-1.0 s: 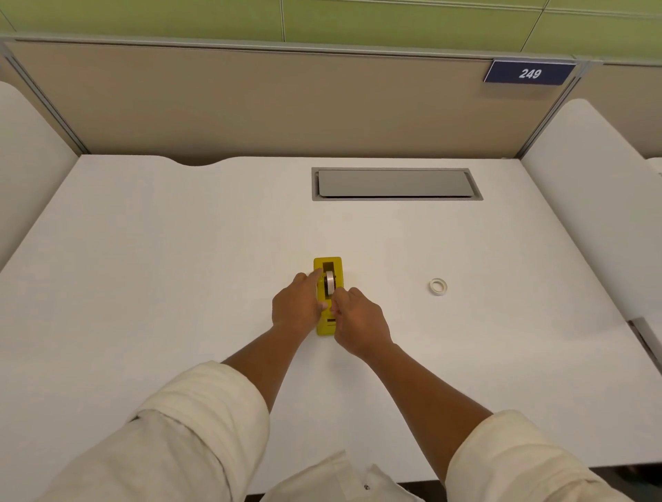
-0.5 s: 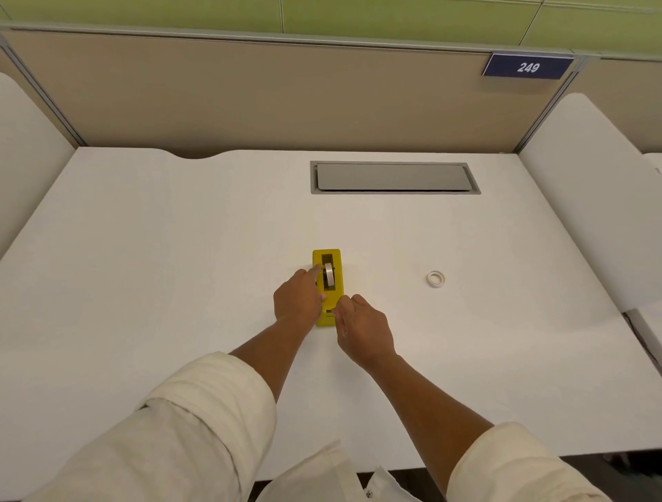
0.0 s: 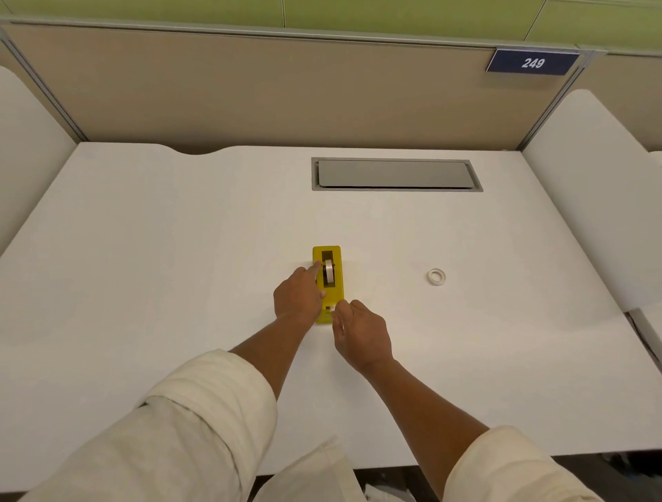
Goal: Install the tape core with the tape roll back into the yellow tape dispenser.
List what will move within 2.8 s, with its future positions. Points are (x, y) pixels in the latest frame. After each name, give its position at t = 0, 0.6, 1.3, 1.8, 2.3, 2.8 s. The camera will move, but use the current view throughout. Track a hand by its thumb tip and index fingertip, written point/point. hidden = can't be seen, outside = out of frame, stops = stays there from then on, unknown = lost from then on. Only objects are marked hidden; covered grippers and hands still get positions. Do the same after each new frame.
right hand: (339, 326)/(343, 323) (339, 331)/(341, 327) (337, 310)/(341, 300) (336, 313)/(339, 298) (319, 314)/(335, 275) (324, 311)/(337, 269)

